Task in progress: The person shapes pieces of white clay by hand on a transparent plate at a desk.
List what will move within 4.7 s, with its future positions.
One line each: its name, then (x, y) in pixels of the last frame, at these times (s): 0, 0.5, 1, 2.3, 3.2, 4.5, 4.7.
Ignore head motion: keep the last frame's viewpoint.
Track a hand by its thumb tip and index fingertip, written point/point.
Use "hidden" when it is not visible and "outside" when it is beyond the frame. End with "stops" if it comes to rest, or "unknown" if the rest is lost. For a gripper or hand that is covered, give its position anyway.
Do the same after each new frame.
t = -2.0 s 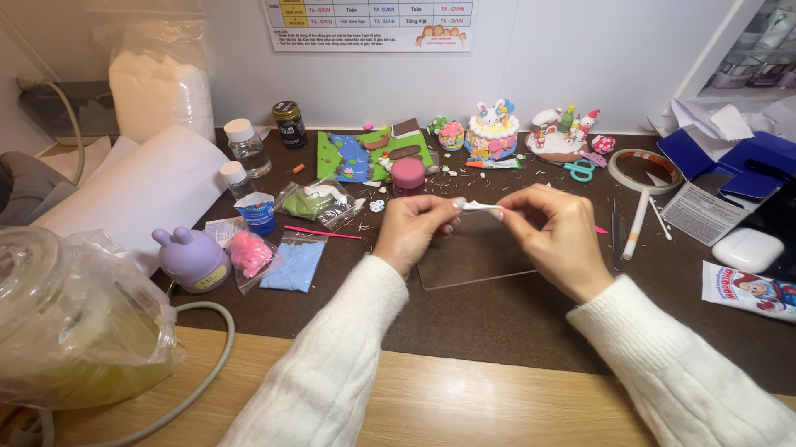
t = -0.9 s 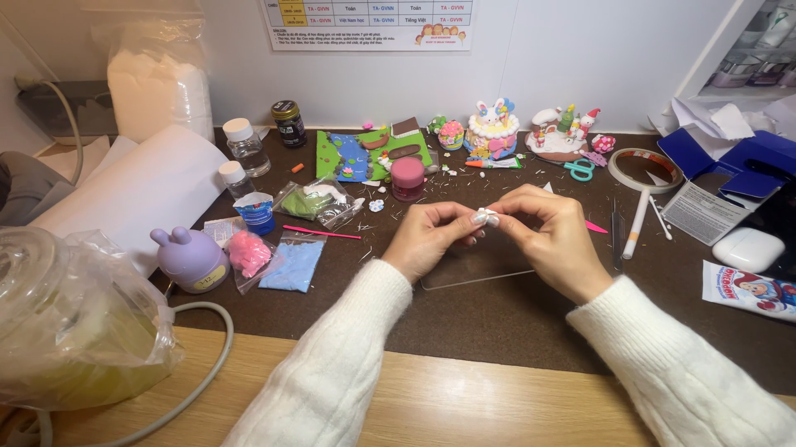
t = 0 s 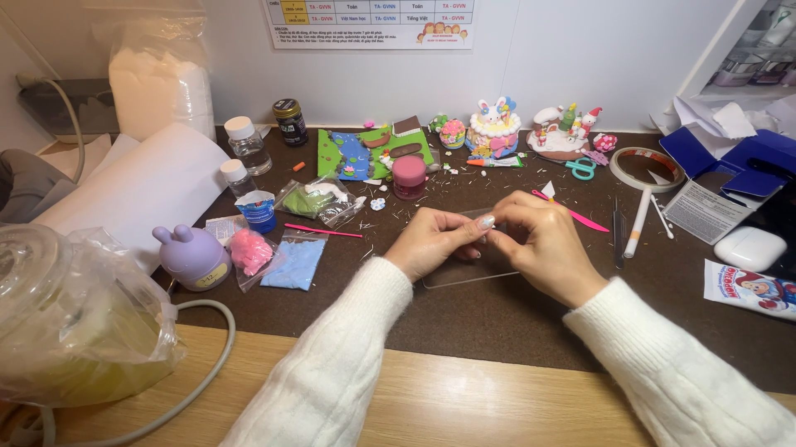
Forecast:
left hand: (489, 224)/(490, 235) (481, 217)/(475, 223) (492, 222)/(491, 225) (485, 220)/(483, 224) (483, 217)/(482, 219) stops
right hand: (489, 234)/(485, 225) (495, 219)/(487, 218) (491, 232)/(486, 205) (487, 231)/(490, 221) (490, 221)/(478, 206) (489, 221)/(479, 205) (490, 217)/(485, 211)

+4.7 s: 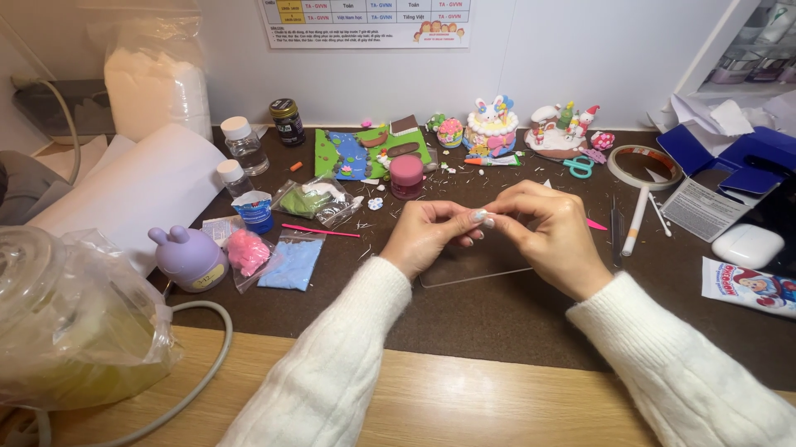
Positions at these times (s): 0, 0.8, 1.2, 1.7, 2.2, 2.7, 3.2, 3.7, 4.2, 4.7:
piece of white clay: (483, 216) (485, 214) (471, 201) (475, 218) (488, 216) hidden hidden hidden hidden hidden
left hand: (483, 214)/(482, 216) (484, 213)/(485, 211) (460, 201)/(465, 202) (493, 223)/(486, 226) (465, 207)/(463, 207) (449, 257)/(453, 225) (449, 260)/(452, 224) (448, 260)/(451, 223) (448, 260)/(452, 223) (446, 252)/(450, 220)
right hand: (487, 216)/(482, 209) (487, 216)/(483, 207) (493, 207)/(481, 197) (489, 227)/(473, 214) (504, 215)/(488, 208) (494, 271)/(476, 249) (476, 273)/(467, 234) (479, 294)/(476, 250) (475, 267)/(470, 240) (478, 254)/(462, 241)

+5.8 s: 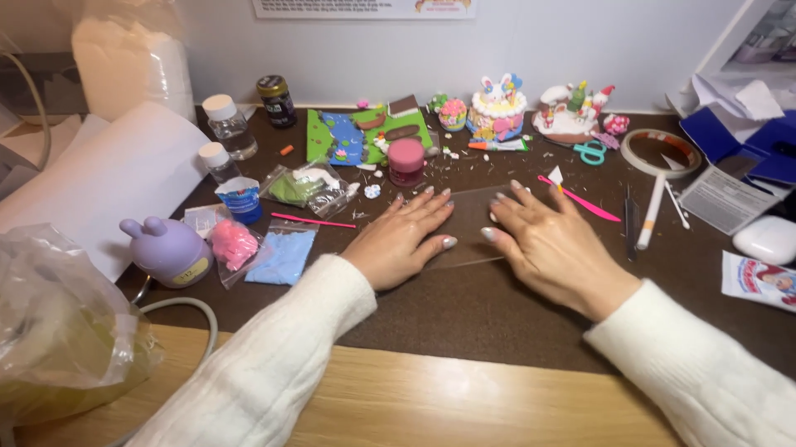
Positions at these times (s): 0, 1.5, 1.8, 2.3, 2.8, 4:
piece of white clay: hidden (496, 212) (490, 220) (485, 207) (480, 162) (498, 226)
left hand: (448, 242)/(452, 208) (489, 204)/(502, 219) (493, 219)/(492, 228) (468, 203)/(467, 206) (392, 160)/(399, 165) (500, 208)/(498, 210)
right hand: (485, 242)/(487, 212) (493, 217)/(498, 171) (489, 231)/(482, 212) (505, 213)/(502, 201) (571, 165)/(572, 161) (525, 202)/(527, 193)

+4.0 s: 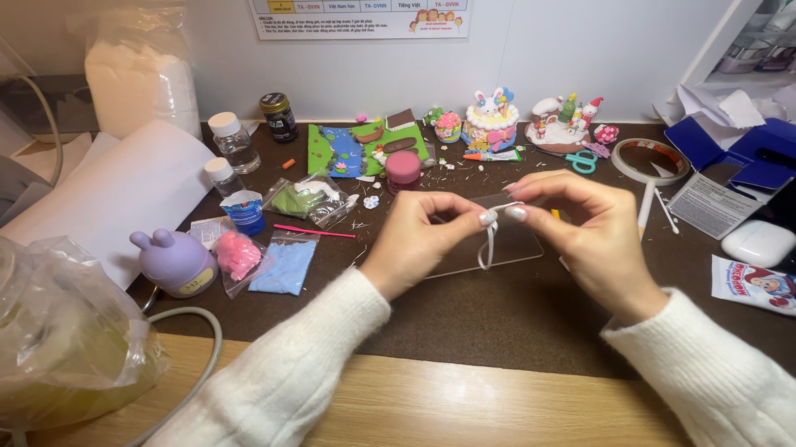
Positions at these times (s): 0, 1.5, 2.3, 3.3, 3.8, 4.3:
left hand: (490, 216)/(489, 219) (479, 224)/(478, 221) (471, 219)/(472, 216) (477, 211)/(484, 218) (481, 217)/(481, 216) (447, 220)/(445, 192)
right hand: (514, 210)/(516, 202) (500, 228)/(493, 209) (505, 225)/(498, 219) (500, 232)/(491, 201) (497, 227)/(490, 218) (500, 227)/(487, 223)

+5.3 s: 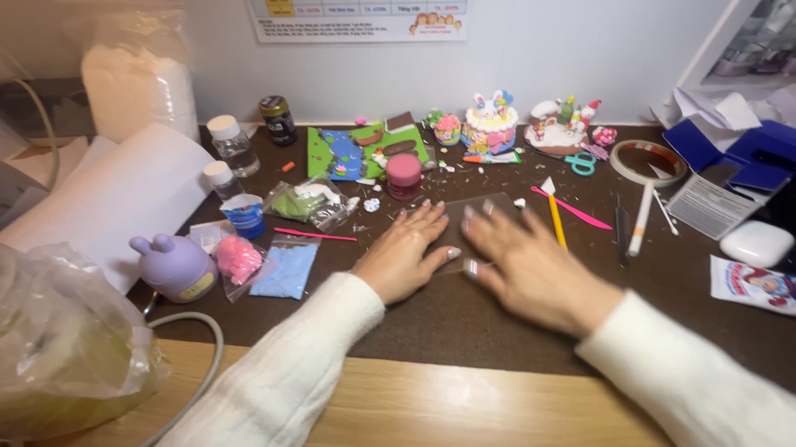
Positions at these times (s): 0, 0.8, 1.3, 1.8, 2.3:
right hand: (475, 266)/(467, 228) (481, 251)/(472, 247) (490, 240)/(477, 235) (481, 266)/(484, 235) (480, 232)/(473, 226)

